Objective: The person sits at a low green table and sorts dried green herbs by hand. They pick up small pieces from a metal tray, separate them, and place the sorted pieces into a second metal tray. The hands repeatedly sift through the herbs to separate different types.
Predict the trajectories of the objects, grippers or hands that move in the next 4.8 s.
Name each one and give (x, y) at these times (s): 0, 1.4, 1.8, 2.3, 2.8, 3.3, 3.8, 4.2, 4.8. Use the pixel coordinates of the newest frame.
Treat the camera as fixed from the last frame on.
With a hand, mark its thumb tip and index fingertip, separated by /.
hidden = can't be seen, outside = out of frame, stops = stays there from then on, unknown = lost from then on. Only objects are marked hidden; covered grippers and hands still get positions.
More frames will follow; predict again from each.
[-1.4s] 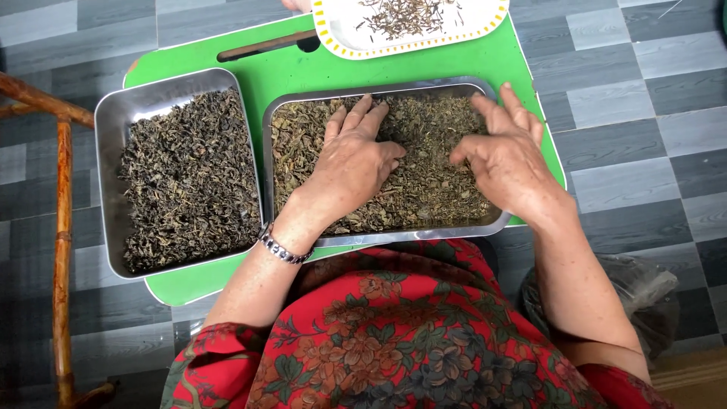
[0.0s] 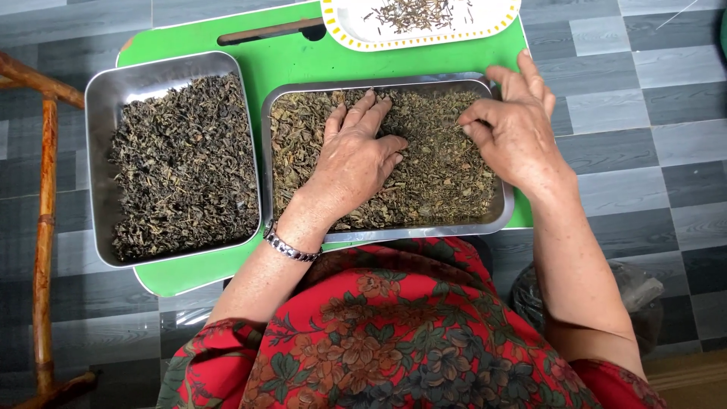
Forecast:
left hand: (393, 159)/(399, 146) (393, 161)/(398, 146) (394, 159)/(400, 145) (447, 128)/(442, 136) (440, 135)/(433, 134) (428, 132)/(431, 135) (425, 144)/(429, 134) (423, 140)/(436, 131) (409, 144)/(431, 138)
right hand: (469, 130)/(464, 129) (474, 138)/(454, 135) (480, 134)/(448, 138) (482, 126)/(472, 118) (481, 128)/(473, 118) (485, 144)/(476, 146) (473, 142)/(475, 144) (456, 149)/(459, 148) (458, 158)/(455, 148)

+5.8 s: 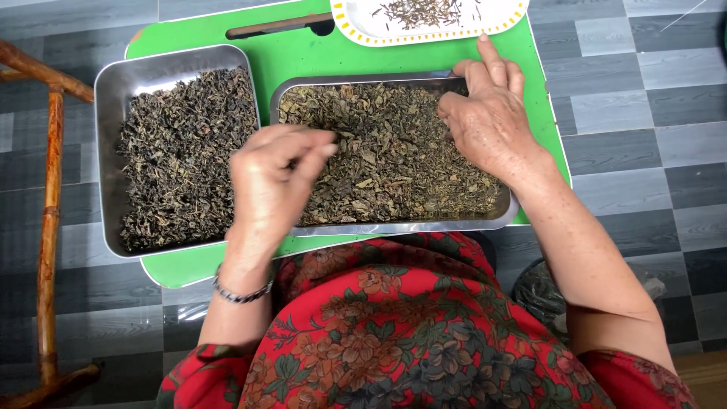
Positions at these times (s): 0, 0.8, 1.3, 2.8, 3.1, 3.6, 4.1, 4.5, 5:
small dried herb piece: (342, 135) (196, 166) hidden hidden hidden hidden hidden hidden hidden
left hand: (327, 144)/(330, 140) (196, 177)/(190, 170) (199, 180)/(188, 165) (210, 178)/(200, 164) (212, 179)/(201, 164) (215, 179)/(203, 164) (212, 180)/(204, 164) (222, 171)/(215, 154) (304, 161)/(306, 149)
right hand: (454, 112)/(452, 120) (474, 127)/(467, 140) (463, 124)/(470, 135) (488, 129)/(477, 101) (492, 121)/(482, 127) (477, 134)/(475, 136) (485, 126)/(482, 124) stops

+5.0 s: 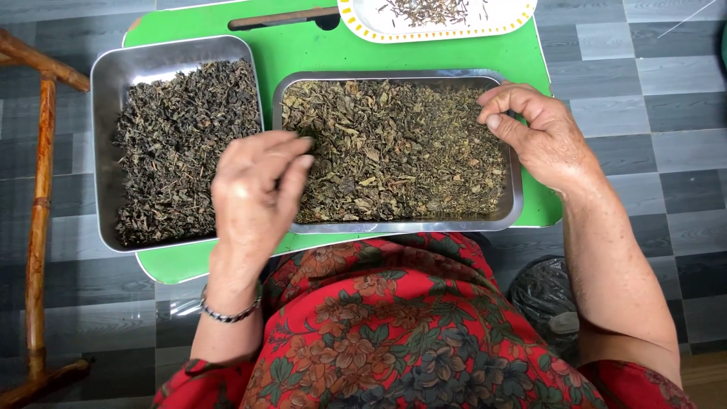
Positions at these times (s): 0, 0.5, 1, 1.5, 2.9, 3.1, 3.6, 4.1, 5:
small dried herb piece: hidden hidden hidden hidden hidden hidden hidden (491, 119) (495, 150)
left hand: (304, 156)/(307, 145) (428, 137)/(432, 145) (428, 128)/(430, 143) (475, 176)/(481, 170) (462, 156)/(471, 161) (468, 166)/(472, 167) (471, 131)/(480, 135) (481, 116)/(497, 115) (481, 153)/(492, 151)
right hand: (488, 122)/(484, 123) (486, 136)/(478, 138) (489, 150)/(484, 144) (510, 148)/(505, 126) (527, 151)/(513, 132) (527, 150)/(511, 133) (526, 151)/(509, 136) (526, 151)/(506, 140) (515, 154)/(500, 148)

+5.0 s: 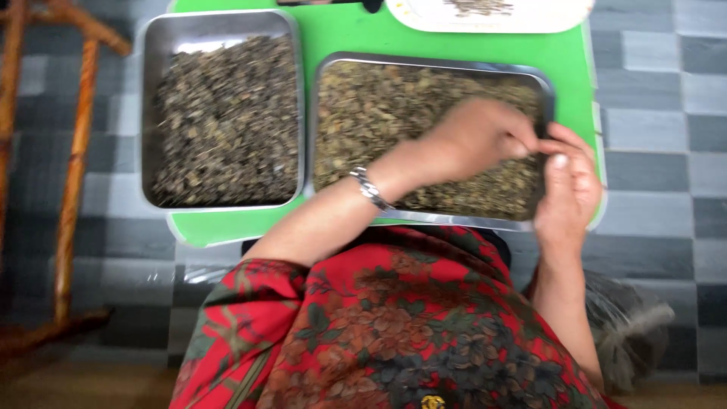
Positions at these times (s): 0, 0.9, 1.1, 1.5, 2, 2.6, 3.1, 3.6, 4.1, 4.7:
small dried herb piece: (534, 151) (226, 108) (198, 89) hidden hidden hidden hidden hidden hidden hidden
left hand: (519, 152)/(531, 152) (223, 118)/(219, 115) (195, 101)/(191, 82) (478, 185)/(477, 181) (478, 158)/(483, 155) (486, 136)/(496, 114) (457, 136)/(475, 141) (476, 168)/(505, 177) (455, 148)/(470, 155) (480, 149)/(487, 158)
right hand: (553, 157)/(537, 150) (542, 156)/(528, 153) (544, 157)/(529, 153) (546, 159)/(538, 146) (568, 160)/(551, 140) (574, 165)/(554, 138) (567, 161)/(545, 141) (557, 182)/(532, 175) (568, 146)/(531, 150) (546, 165)/(512, 156)

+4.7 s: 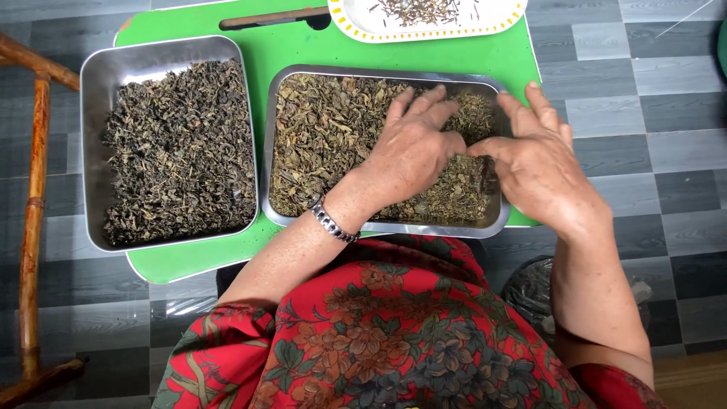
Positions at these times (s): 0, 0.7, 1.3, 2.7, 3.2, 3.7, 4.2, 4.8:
small dried herb sprig: hidden hidden (456, 166) (466, 149) (464, 143) hidden hidden hidden
left hand: (443, 149)/(451, 157) (437, 157)/(431, 162) (431, 140)/(426, 141) (454, 149)/(456, 148) (447, 144)/(456, 148) (258, 135)/(267, 137) (143, 176)/(139, 173) (158, 179)/(148, 170)
right hand: (507, 159)/(475, 153) (497, 178)/(498, 170) (467, 173)/(454, 158) (468, 148)/(468, 146) (475, 147)/(468, 148) (483, 149)/(479, 144) (501, 171)/(476, 170) (491, 169)/(467, 180)

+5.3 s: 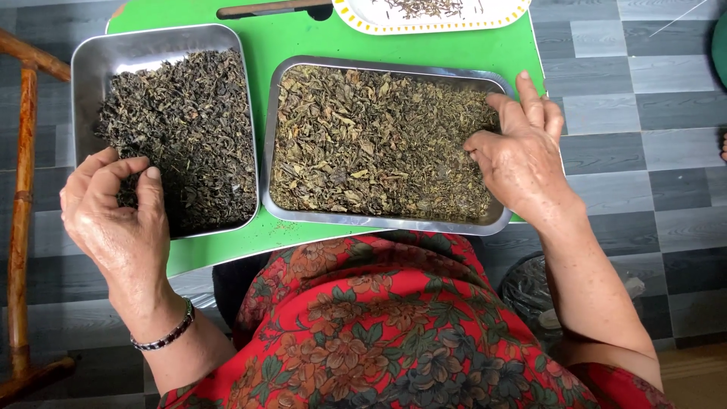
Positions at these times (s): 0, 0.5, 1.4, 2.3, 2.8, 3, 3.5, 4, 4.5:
left hand: (155, 176)/(143, 165) (159, 175)/(148, 166) (337, 171)/(340, 163) (384, 175)/(387, 170) (444, 181)/(447, 162) (455, 177)/(454, 161) (443, 164)/(443, 162) (363, 136)/(357, 136) (314, 144)/(311, 139)
right hand: (478, 152)/(473, 150) (472, 147)/(479, 150) (482, 154)/(482, 153) (468, 145)/(474, 149) (457, 162)/(455, 158) (460, 164)/(457, 163) (457, 169)/(448, 163) (475, 147)/(472, 149) (472, 146)/(463, 143)

